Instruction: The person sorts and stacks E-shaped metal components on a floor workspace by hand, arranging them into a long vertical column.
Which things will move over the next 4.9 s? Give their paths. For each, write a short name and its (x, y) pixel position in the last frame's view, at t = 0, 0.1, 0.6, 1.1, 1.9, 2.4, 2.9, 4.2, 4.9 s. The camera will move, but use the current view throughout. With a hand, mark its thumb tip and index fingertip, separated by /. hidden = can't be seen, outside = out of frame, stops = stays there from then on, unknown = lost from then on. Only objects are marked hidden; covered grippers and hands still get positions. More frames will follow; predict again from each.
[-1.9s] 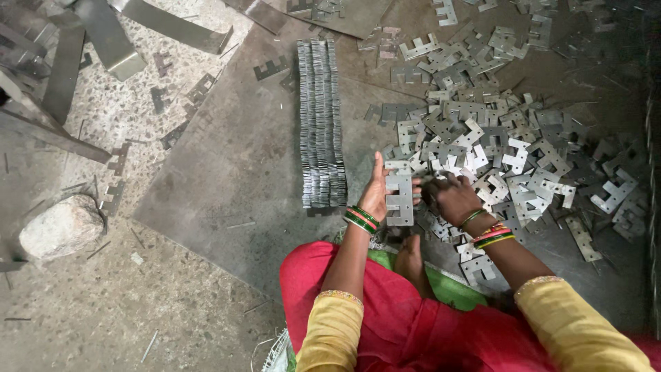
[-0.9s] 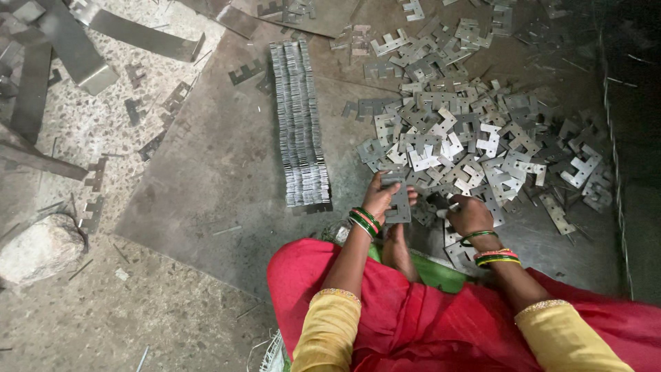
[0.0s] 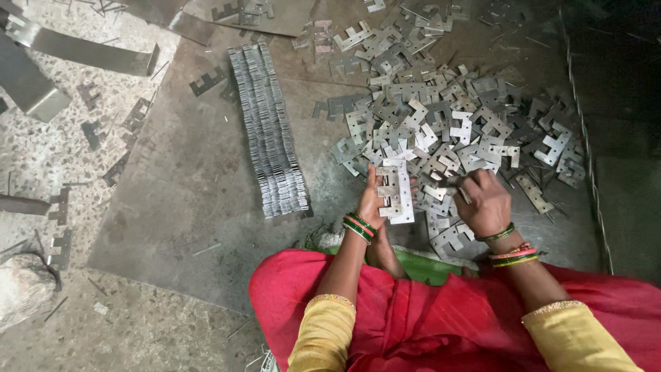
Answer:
bunch of E-shaped metal plates: (397, 191) (398, 195) (395, 197) (393, 198) (392, 202) (389, 195) (383, 191) (396, 204) (409, 211)
left hand: (369, 164)/(405, 167) (369, 164)/(402, 169) (378, 168)/(399, 174) (379, 167)/(399, 177) (370, 166)/(403, 178) (367, 164)/(402, 176) (351, 164)/(394, 173) (375, 172)/(401, 179) (391, 179)/(418, 193)
right hand: (456, 194)/(459, 184) (444, 191)/(452, 180) (443, 177)/(477, 166) (446, 184)/(472, 173) (433, 223)/(436, 204) (433, 194)/(424, 182) (426, 193)/(418, 175) (473, 231)/(455, 213) (493, 205)/(492, 190)

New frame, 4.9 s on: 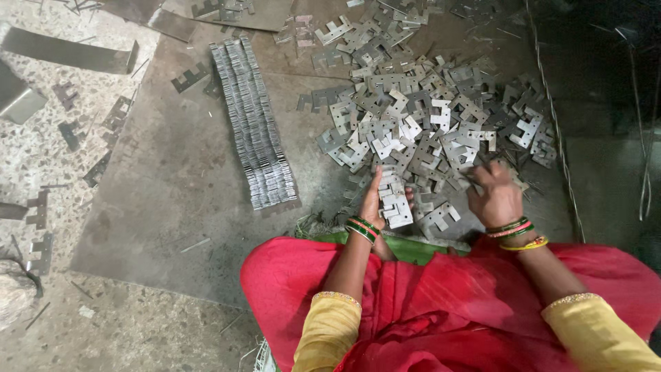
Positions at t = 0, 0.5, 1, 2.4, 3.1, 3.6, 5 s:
bunch of E-shaped metal plates: (395, 198) (395, 208) (394, 208) (388, 200) (376, 190) (376, 187) (386, 192)
left hand: (376, 168)/(402, 181) (364, 169)/(408, 182) (395, 178)/(397, 177) (354, 162)/(396, 170) (339, 161)/(368, 162) (352, 157)/(378, 161) (361, 160)/(390, 165)
right hand: (474, 189)/(472, 174) (458, 224)/(436, 208) (462, 197)/(459, 191) (446, 162)/(426, 149) (444, 153)/(436, 149) (411, 178)/(392, 158) (460, 166)/(475, 142)

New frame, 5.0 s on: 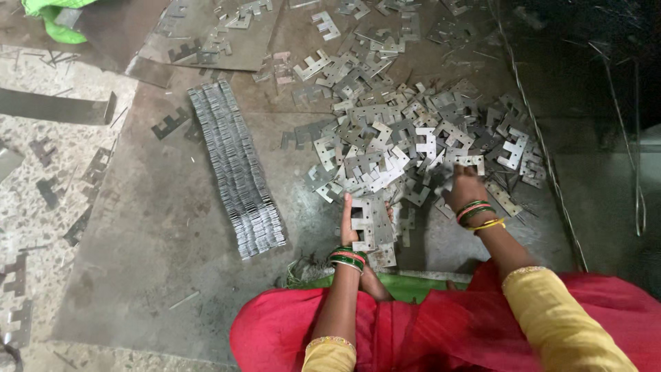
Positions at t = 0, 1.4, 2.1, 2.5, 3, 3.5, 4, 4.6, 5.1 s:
bunch of E-shaped metal plates: (374, 226) (383, 229) (383, 226) (381, 220) (371, 218) (361, 221) (362, 223) (371, 226) (362, 222)
left hand: (346, 197)/(375, 199) (364, 199)/(364, 194) (372, 208)/(366, 197) (363, 208)/(368, 206) (351, 200)/(361, 198) (336, 200)/(350, 195) (338, 201)/(360, 199) (349, 198)/(363, 196) (349, 204)/(353, 198)
right hand: (445, 191)/(457, 167) (428, 191)/(427, 180) (467, 182)/(470, 180) (444, 192)/(446, 183) (415, 227)/(413, 213) (408, 239)/(407, 218) (408, 228)/(400, 212) (424, 206)/(416, 192) (431, 225)/(420, 212)

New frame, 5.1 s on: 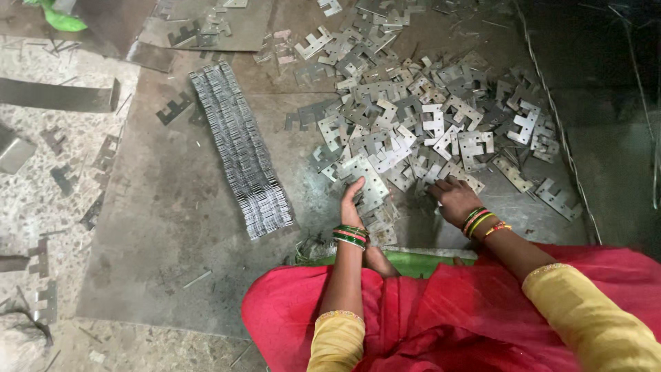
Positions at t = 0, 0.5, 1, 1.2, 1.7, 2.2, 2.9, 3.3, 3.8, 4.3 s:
bunch of E-shaped metal plates: (372, 198) (368, 197) (370, 200) (370, 200) (373, 202) (371, 207) (376, 204) (376, 205) (383, 198) (428, 209)
left hand: (359, 180)/(363, 175) (337, 176)/(350, 169) (342, 178)/(354, 173) (342, 178)/(354, 174) (348, 176)/(364, 172) (354, 181)/(357, 174) (352, 181)/(367, 178) (356, 181)/(369, 177) (379, 186)/(364, 181) (422, 224)/(419, 196)
right hand: (442, 202)/(431, 189) (454, 205)/(443, 189) (454, 202)/(450, 180) (455, 198)/(447, 176) (441, 174)/(444, 168) (397, 233)/(393, 220) (430, 187)/(437, 171) (438, 196)/(440, 184) (411, 194)/(411, 180) (423, 227)/(431, 185)

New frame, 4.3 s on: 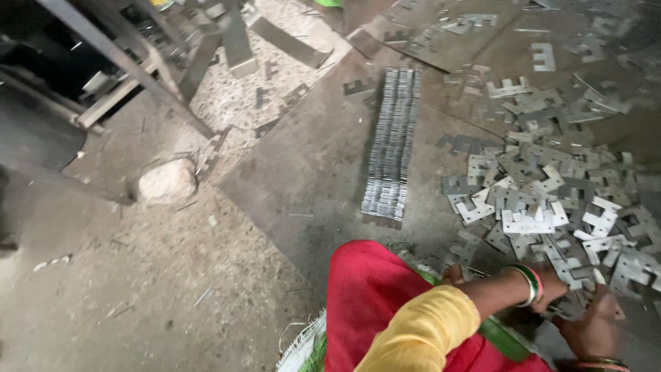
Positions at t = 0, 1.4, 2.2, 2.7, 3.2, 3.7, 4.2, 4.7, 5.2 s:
bunch of E-shaped metal plates: (566, 300) (537, 281) (546, 287) (536, 281) (541, 288) (543, 272) (546, 263) (541, 261) (541, 259)
left hand: (548, 311)/(561, 282) (515, 235)/(524, 237) (543, 251)/(549, 247) (534, 248)/(543, 247) (532, 247)/(546, 244) (443, 210)/(439, 199) (381, 211)/(383, 207) (379, 202)/(379, 197) (378, 199)/(379, 196)
right hand: (548, 312)/(589, 278) (535, 305)/(557, 284) (522, 306)/(577, 275) (523, 313)/(567, 277) (534, 314)/(566, 283) (542, 304)/(549, 275) (540, 293)/(548, 277) (534, 299)/(546, 282) (538, 295)/(548, 283)

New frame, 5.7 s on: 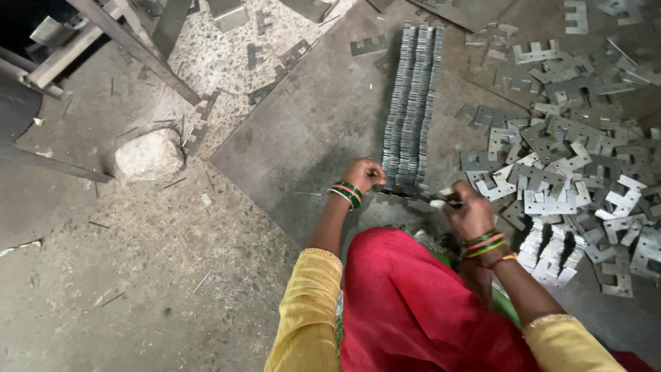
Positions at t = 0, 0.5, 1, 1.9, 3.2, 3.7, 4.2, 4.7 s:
thin batch of E-shaped metal plates: (434, 197) (403, 183) (403, 185) (401, 185) (403, 178) hidden hidden hidden
long curved metal strip: (310, 6) (310, 6) (310, 6) (310, 6) (310, 6) (310, 6) outside (331, 3)
left hand: (382, 182)/(381, 177) (384, 172)/(382, 164) (390, 179)/(379, 167) (387, 180)/(377, 167) (378, 139)/(358, 130) (376, 31)/(348, 9) (368, 16)/outside (365, 108)/(373, 102)
right hand: (445, 205)/(453, 192) (404, 197)/(404, 175) (401, 212)/(406, 174) (400, 214)/(400, 174) (404, 190)/(411, 154) (377, 186)/(380, 152) (393, 183)/(391, 161) (378, 185)/(381, 151)

